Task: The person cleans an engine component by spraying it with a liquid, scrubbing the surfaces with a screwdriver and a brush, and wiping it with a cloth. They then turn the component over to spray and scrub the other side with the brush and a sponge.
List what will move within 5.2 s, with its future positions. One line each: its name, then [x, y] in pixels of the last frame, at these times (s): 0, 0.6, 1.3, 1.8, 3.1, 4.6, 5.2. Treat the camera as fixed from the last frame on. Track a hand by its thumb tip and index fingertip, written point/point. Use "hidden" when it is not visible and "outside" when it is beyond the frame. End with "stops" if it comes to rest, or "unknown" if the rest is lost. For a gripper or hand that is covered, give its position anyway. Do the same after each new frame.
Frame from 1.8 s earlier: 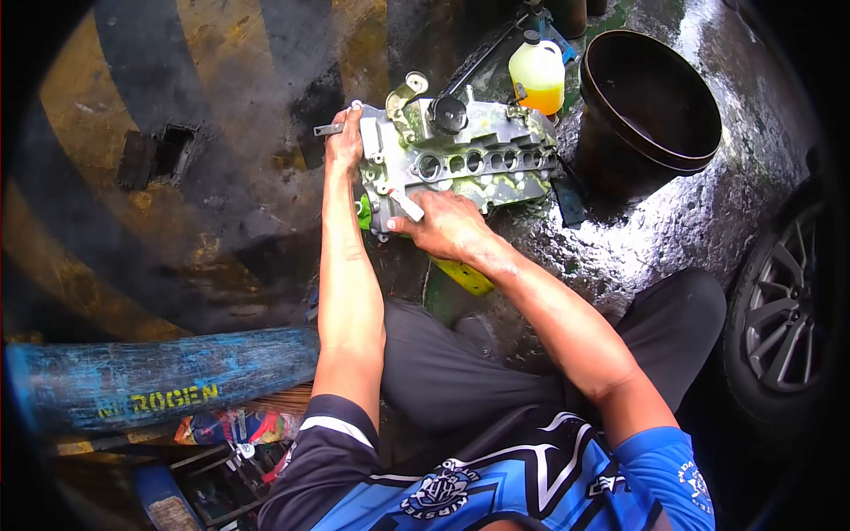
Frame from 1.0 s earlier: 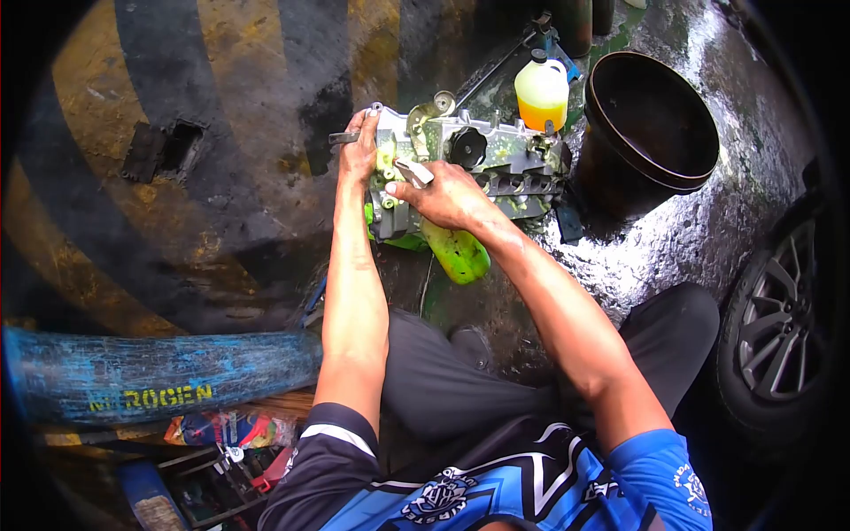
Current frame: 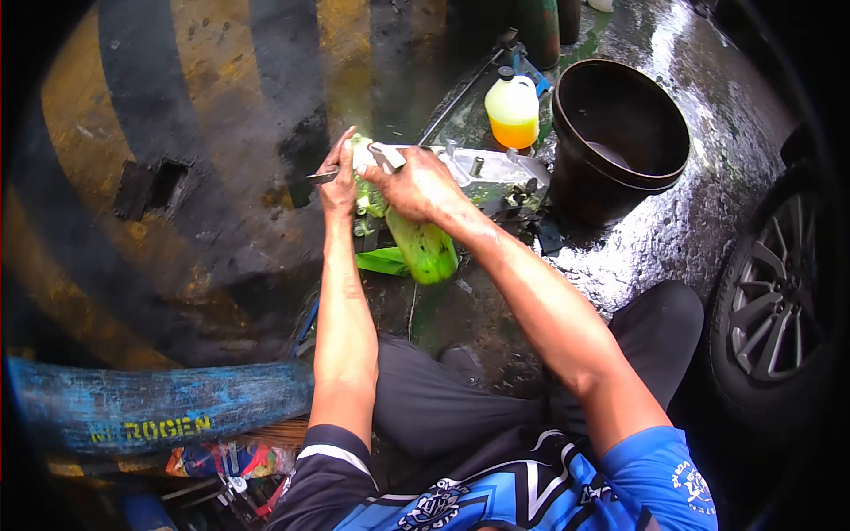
silver engine valve cover: [467, 183] [439, 186] [445, 175] [451, 166] [440, 179] [436, 174] [438, 164]
green spray bottle with white trigger: [422, 239] [497, 264] [554, 261] [542, 275] [537, 275] [431, 274] [429, 279]
left hand: [346, 143]/[353, 132] [349, 146]/[344, 140] [344, 123]/[356, 124] [369, 123]/[353, 101] [346, 120]/[358, 123] [356, 108]/[361, 117] [365, 98]/[366, 108]
right hand: [364, 171]/[390, 171] [451, 196]/[458, 186] [545, 197]/[547, 197] [551, 215]/[550, 220] [550, 226]/[546, 227] [397, 229]/[418, 231] [391, 240]/[409, 237]

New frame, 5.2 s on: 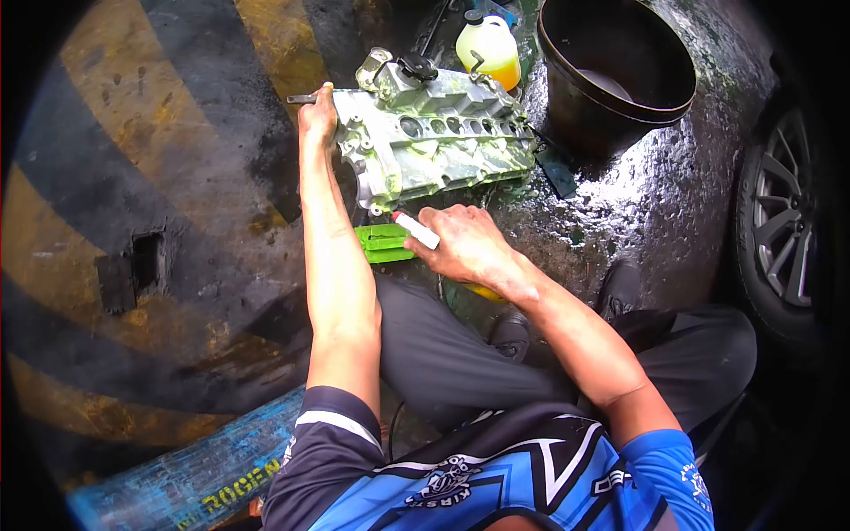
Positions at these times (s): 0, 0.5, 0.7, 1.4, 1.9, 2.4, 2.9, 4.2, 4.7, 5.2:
silver engine valve cover: [432, 133] [432, 133] [429, 139] [435, 133] [443, 130] [474, 113] [512, 82] [446, 51] [452, 69] [452, 73]
green spray bottle with white trigger: [467, 275] [497, 229] [528, 213] [532, 197] [546, 236] [556, 224] [569, 238] [474, 148] [438, 175] [465, 204]
left hand: [327, 83]/[331, 93] [322, 97]/[328, 106] [317, 103]/[326, 113] [322, 87]/[330, 83] [329, 75]/[329, 84] [379, 35]/[365, 36] [429, 22]/[413, 29] [344, 30]/[362, 46] [319, 45]/[358, 42] [313, 45]/[353, 42]
right hand: [414, 243]/[432, 233] [456, 165]/[467, 157] [501, 152]/[512, 152] [507, 131]/[513, 129] [524, 177]/[528, 179] [552, 163]/[552, 164] [561, 191]/[566, 189] [422, 74]/[447, 71] [377, 121]/[401, 113] [420, 154]/[440, 149]

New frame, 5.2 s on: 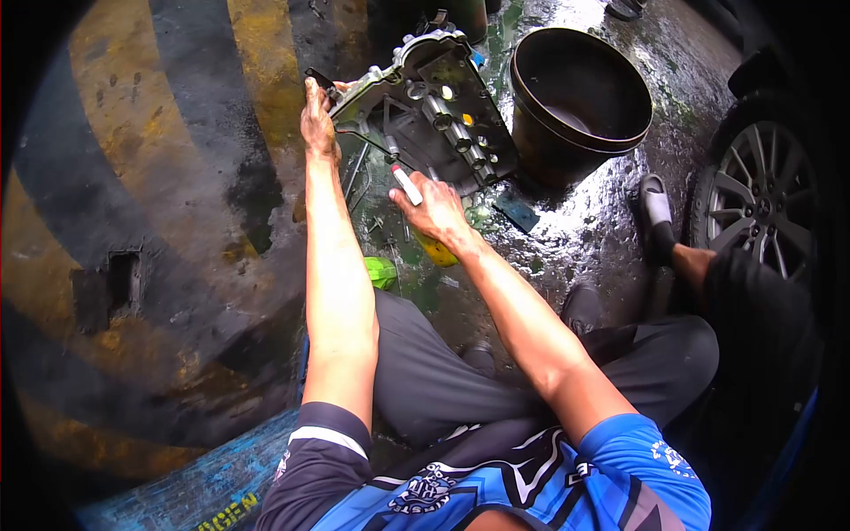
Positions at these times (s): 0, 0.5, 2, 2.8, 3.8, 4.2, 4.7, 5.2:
silver engine valve cover: [425, 117] [419, 118] [419, 109] [432, 114] [423, 119] [434, 123] [418, 150] [417, 144]
green spray bottle with white trigger: [433, 239] [392, 219] [483, 166] [529, 230] [492, 244] [485, 254] [483, 260] [469, 253]
left hand: [302, 82]/[336, 82] [301, 91]/[337, 81] [346, 75]/[320, 90] [344, 74]/[316, 88] [323, 95]/[308, 115] [352, 113]/[335, 142] [347, 131]/[338, 157] [340, 139]/[331, 161]
right hand: [393, 193]/[411, 189] [348, 169]/[367, 162] [467, 87]/[477, 89] [518, 181]/[532, 185] [480, 200]/[487, 203] [467, 212]/[476, 214] [462, 222]/[466, 223] [441, 210]/[444, 203]

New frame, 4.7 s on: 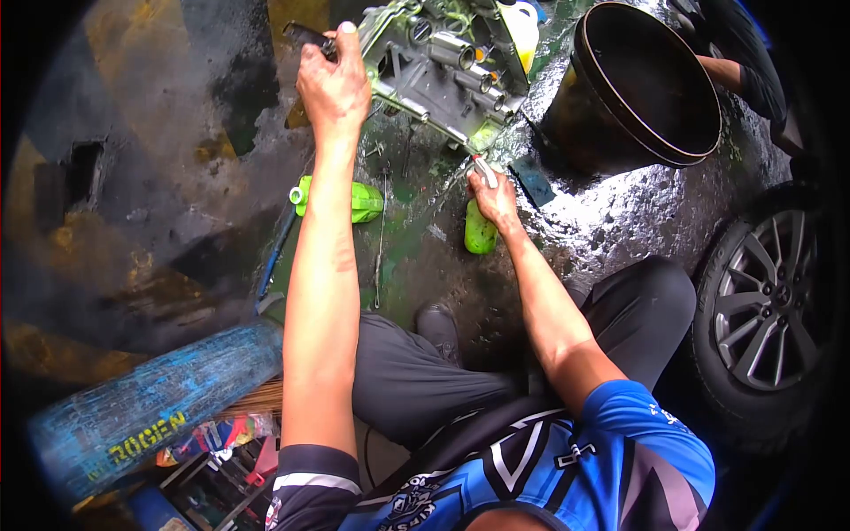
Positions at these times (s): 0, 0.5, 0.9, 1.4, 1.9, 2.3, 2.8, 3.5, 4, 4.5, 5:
silver engine valve cover: [438, 69] [438, 62] [435, 72] [447, 63] [444, 45] [443, 45] [458, 52] [455, 37] [445, 23] [436, 34] [443, 31]
green spray bottle with white trigger: [481, 222] [467, 209] [461, 228] [401, 245] stops
small dark scrub brush: hidden hidden hidden hidden hidden [425, 159] [401, 96] [419, 43] [409, 32] outside outside
left hand: [352, 24]/[336, 56] [341, 34]/[327, 60] [337, 35]/[336, 47] [378, 42]/[350, 45] [355, 36]/[374, 35] outside/[358, 44] [338, 5]/[359, 45] [342, 28]/[361, 17] [344, 24]/[366, 13] [347, 12]/[368, 3] [346, 10]/outside
right hand: [469, 172]/[474, 175] [448, 151]/[454, 145] [431, 191]/[446, 187] [408, 254]/[391, 221] [403, 143]/[414, 135] [426, 171]/[426, 167] [407, 112]/[403, 138] [408, 55]/[418, 76] [412, 40]/[419, 56] outside/[438, 20] outside/[448, 27]

